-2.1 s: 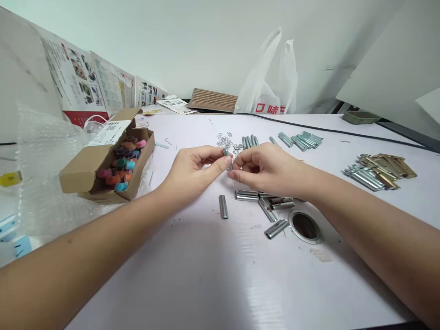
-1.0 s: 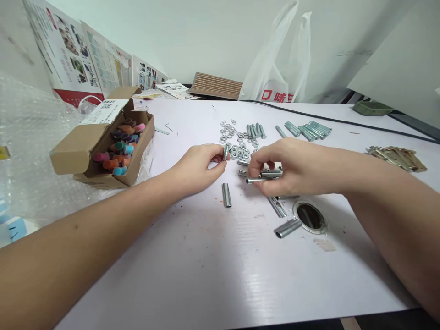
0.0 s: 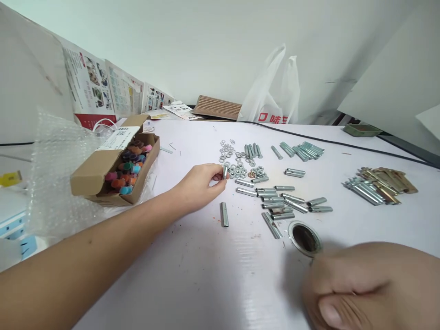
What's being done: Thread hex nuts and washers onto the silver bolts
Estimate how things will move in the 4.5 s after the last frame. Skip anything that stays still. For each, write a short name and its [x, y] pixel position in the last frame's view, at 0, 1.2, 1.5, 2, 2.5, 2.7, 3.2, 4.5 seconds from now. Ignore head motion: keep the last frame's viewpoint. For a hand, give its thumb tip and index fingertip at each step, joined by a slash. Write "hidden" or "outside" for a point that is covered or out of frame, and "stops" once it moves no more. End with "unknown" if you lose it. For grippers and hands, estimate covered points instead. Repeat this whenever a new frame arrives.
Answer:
silver metal sleeve: hidden [230, 171] [236, 156] [228, 166] [223, 175] stops
right hand: [315, 301]/outside [228, 175]/[231, 178] [229, 163]/[234, 163] [225, 174]/[230, 174] [226, 171]/[222, 174] [225, 171]/[223, 171] [259, 151]/[258, 153] [250, 163]/[254, 169]

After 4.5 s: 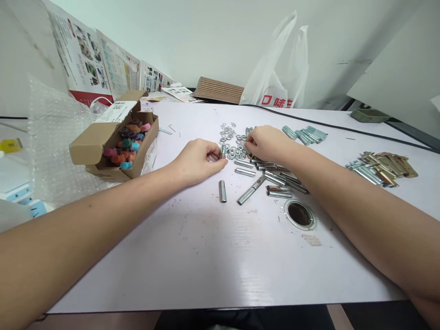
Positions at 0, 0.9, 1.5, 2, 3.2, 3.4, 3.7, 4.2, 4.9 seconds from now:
small silver washer: hidden [233, 131] [222, 144] [223, 149] [218, 144] [218, 144] hidden hidden hidden
small silver washer: hidden hidden hidden hidden [231, 127] [228, 120] [215, 137] [218, 143] hidden
left hand: [227, 162]/[220, 166] [226, 160]/[219, 166] [225, 161]/[220, 166] [226, 161]/[216, 167] [222, 156]/[213, 161] stops
right hand: [250, 145]/[253, 151] [233, 132]/[242, 141] [229, 145]/[228, 151] [231, 137]/[233, 139] [232, 129]/[237, 130] [227, 124]/[234, 127] [215, 137]/[225, 145] [244, 151]/[248, 154] [238, 155]/[236, 153]

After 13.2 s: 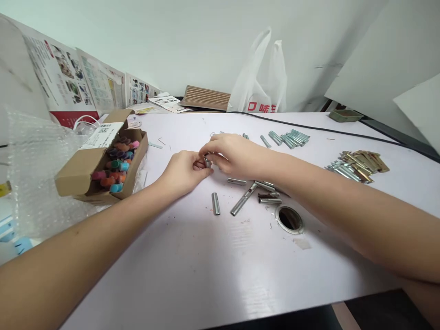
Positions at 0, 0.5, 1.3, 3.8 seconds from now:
left hand: [213, 170]/[206, 174] [212, 168]/[202, 174] [213, 168]/[205, 174] [212, 150]/[206, 169]
right hand: [214, 159]/[204, 163] [212, 162]/[224, 166] [212, 149]/[224, 166] [278, 151]/[283, 150]

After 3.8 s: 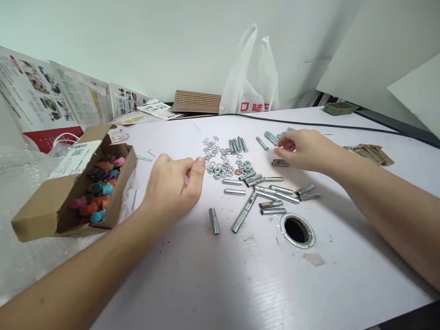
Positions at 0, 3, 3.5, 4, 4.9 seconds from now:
silver bolt: [262, 143] [257, 143] [259, 143] [210, 143] [196, 153]
left hand: [204, 163]/[200, 182] outside/[204, 278] unknown
right hand: [276, 154]/[281, 151] [257, 145]/[265, 149] [258, 143]/[267, 149] [215, 153]/[221, 158] [222, 152]/[224, 152]

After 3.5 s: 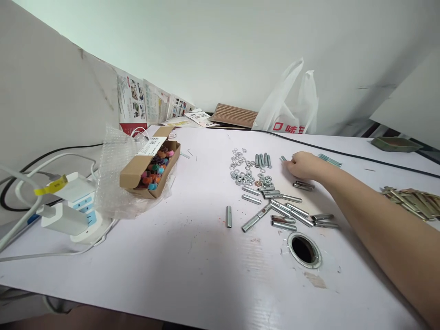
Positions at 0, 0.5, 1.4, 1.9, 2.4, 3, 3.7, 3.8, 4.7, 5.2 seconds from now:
silver bolt: [285, 161] [240, 152] [226, 158] stops
silver metal sleeve: [228, 216] [228, 216] [228, 216] [228, 216] [226, 211] [232, 152] [231, 152] [230, 156] [228, 161] [228, 161]
right hand: [284, 161]/[292, 168] [242, 161]/[246, 166] [248, 162]/[250, 162] [256, 160]/[267, 161] [226, 218]/[248, 217] [230, 155]/[232, 157] [226, 159]/[225, 160] [226, 162]/[225, 161] [245, 161]/[245, 163] [242, 163]/[242, 164]

